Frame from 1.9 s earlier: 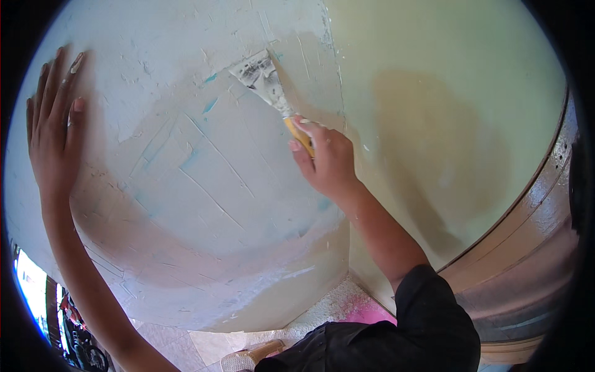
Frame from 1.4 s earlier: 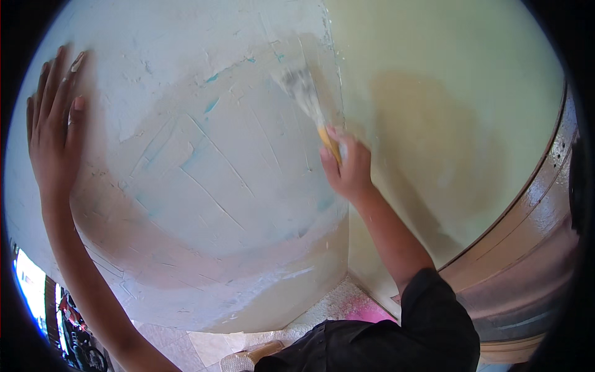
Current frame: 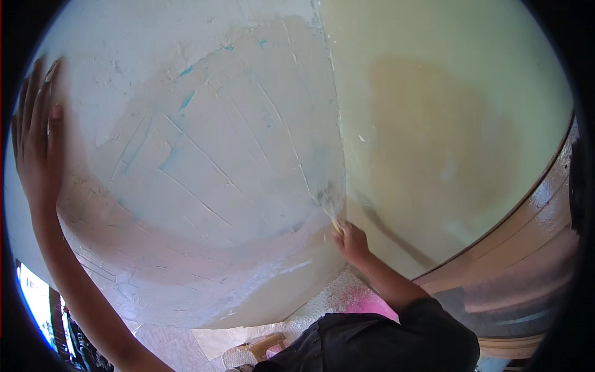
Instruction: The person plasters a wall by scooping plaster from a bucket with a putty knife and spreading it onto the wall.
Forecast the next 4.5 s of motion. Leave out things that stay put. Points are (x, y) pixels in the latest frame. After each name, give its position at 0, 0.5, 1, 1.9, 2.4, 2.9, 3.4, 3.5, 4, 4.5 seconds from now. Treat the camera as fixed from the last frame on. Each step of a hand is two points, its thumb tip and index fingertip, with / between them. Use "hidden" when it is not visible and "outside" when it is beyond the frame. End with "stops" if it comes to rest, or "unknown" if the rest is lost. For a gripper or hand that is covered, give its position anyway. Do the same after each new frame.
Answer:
putty knife with yellow handle: (332, 213) (312, 167) (331, 200) (246, 143) (299, 227) (320, 195) (309, 222) (323, 230) (301, 216) (264, 200)
right hand: (336, 231)/(340, 218) (327, 204)/(330, 187) (342, 230)/(345, 214) (270, 190)/(266, 166) (312, 245)/(311, 232) (326, 220)/(329, 206) (316, 248)/(318, 233) (329, 249)/(331, 236) (312, 243)/(311, 229) (282, 237)/(282, 222)

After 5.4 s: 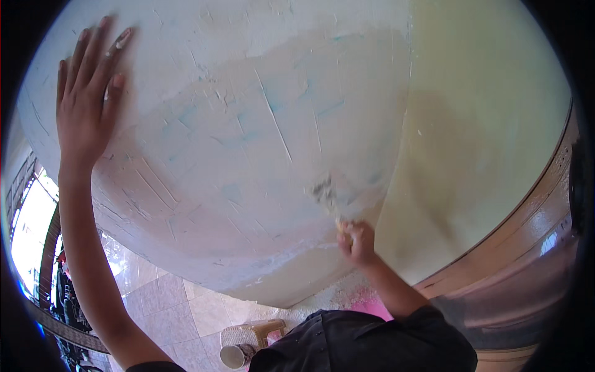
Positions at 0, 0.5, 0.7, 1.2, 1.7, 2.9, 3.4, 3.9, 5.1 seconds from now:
putty knife with yellow handle: (331, 204) (332, 227) (328, 182) (323, 232) (290, 169) (319, 205) (326, 224) (255, 209) (198, 225)
right hand: (336, 231)/(339, 218) (340, 249)/(344, 238) (335, 214)/(340, 202) (329, 255)/(333, 243) (298, 207)/(300, 189) (320, 233)/(325, 219) (325, 257)/(335, 240) (272, 244)/(276, 220) (222, 256)/(211, 248)

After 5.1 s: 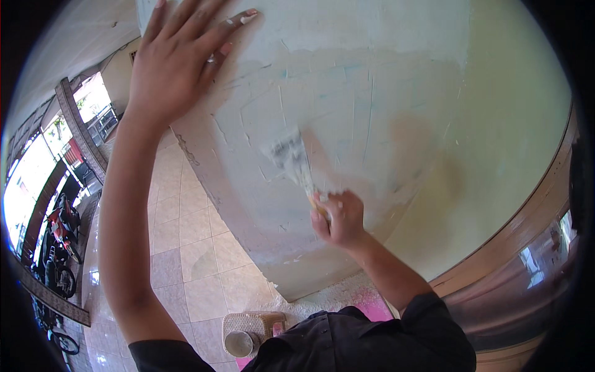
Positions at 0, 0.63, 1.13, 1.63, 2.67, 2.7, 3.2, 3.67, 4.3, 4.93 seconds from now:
putty knife with yellow handle: (301, 174) (312, 185) (329, 237) (385, 176) (353, 149) (351, 171) (344, 152) (397, 234) (385, 166) (424, 121)
left hand: (230, 42)/(247, 12) (231, 42)/(242, 12) (226, 41)/(243, 12) (220, 41)/(235, 14) (320, 10)/outside (321, 11)/outside unknown
right hand: (315, 210)/(315, 197) (323, 224)/(325, 210) (340, 258)/(342, 246) (391, 203)/(396, 188) (354, 184)/(360, 165) (352, 198)/(356, 180) (353, 188)/(356, 170) (398, 251)/(403, 243) (387, 188)/(392, 175) (425, 147)/(428, 140)

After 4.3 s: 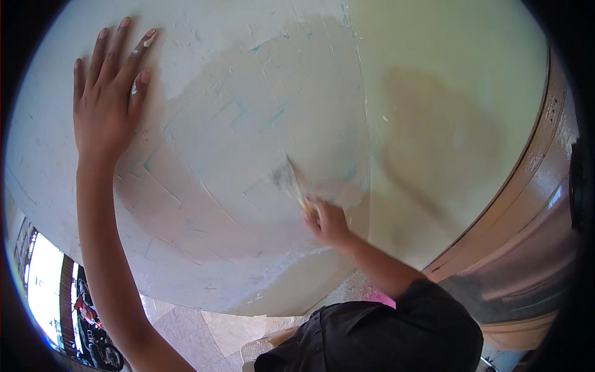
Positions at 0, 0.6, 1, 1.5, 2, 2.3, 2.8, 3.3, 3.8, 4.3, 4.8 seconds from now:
putty knife with yellow handle: (295, 191) (331, 110) (367, 154) (367, 218) (344, 204) (353, 205) (340, 219) (337, 217) (336, 219) (336, 224) (342, 233)
left hand: (145, 70)/(148, 36) (138, 78)/(136, 43) (138, 78)/(137, 39) (133, 79)/(133, 37) (132, 83)/(129, 38) (192, 169)/(192, 133) (295, 288)/(273, 279) (296, 289)/(271, 283) (309, 284)/(288, 274) (315, 281)/(295, 269) (314, 282)/(295, 270)
right hand: (306, 214)/(306, 198) (342, 144)/(346, 131) (370, 178)/(374, 165) (372, 234)/(376, 224) (348, 220)/(352, 214) (357, 222)/(360, 216) (345, 236)/(349, 229) (342, 232)/(345, 225) (341, 232)/(345, 226) (342, 236)/(346, 231) (347, 247)/(350, 240)

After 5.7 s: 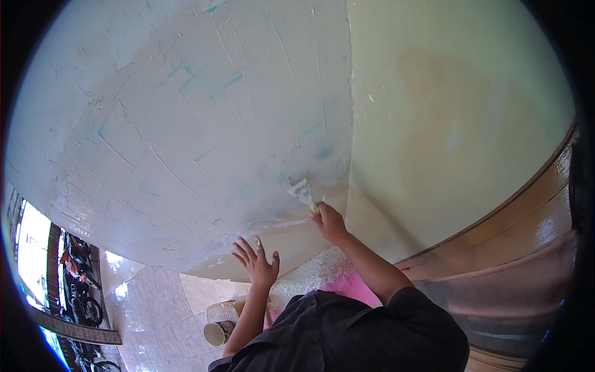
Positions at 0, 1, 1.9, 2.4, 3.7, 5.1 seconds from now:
putty knife with yellow handle: (307, 198) (320, 197) (308, 214) (323, 205) (341, 171) (295, 221)
left hand: (274, 253)/(255, 236) (270, 242)/(250, 225) unknown
right hand: (312, 215)/(317, 210) (321, 211)/(327, 205) (312, 228)/(318, 223) (325, 219)/(331, 215) (340, 188)/(345, 186) (299, 237)/(305, 234)

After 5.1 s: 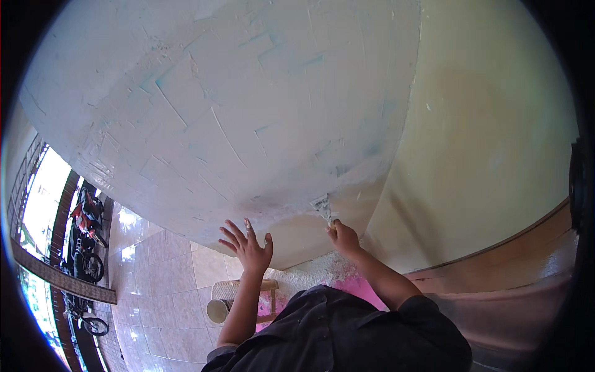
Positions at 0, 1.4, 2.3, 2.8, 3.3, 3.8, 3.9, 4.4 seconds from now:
putty knife with yellow handle: (326, 213) (303, 223) (294, 225) (281, 228) (259, 235) (247, 234) (232, 223) (228, 232)
right hand: (327, 229)/(334, 227) (300, 239)/(309, 237) (291, 240)/(301, 236) (279, 244)/(289, 241) (260, 249)/(271, 247) (247, 251)/(257, 248) (233, 240)/(245, 237) (240, 242)/(246, 232)

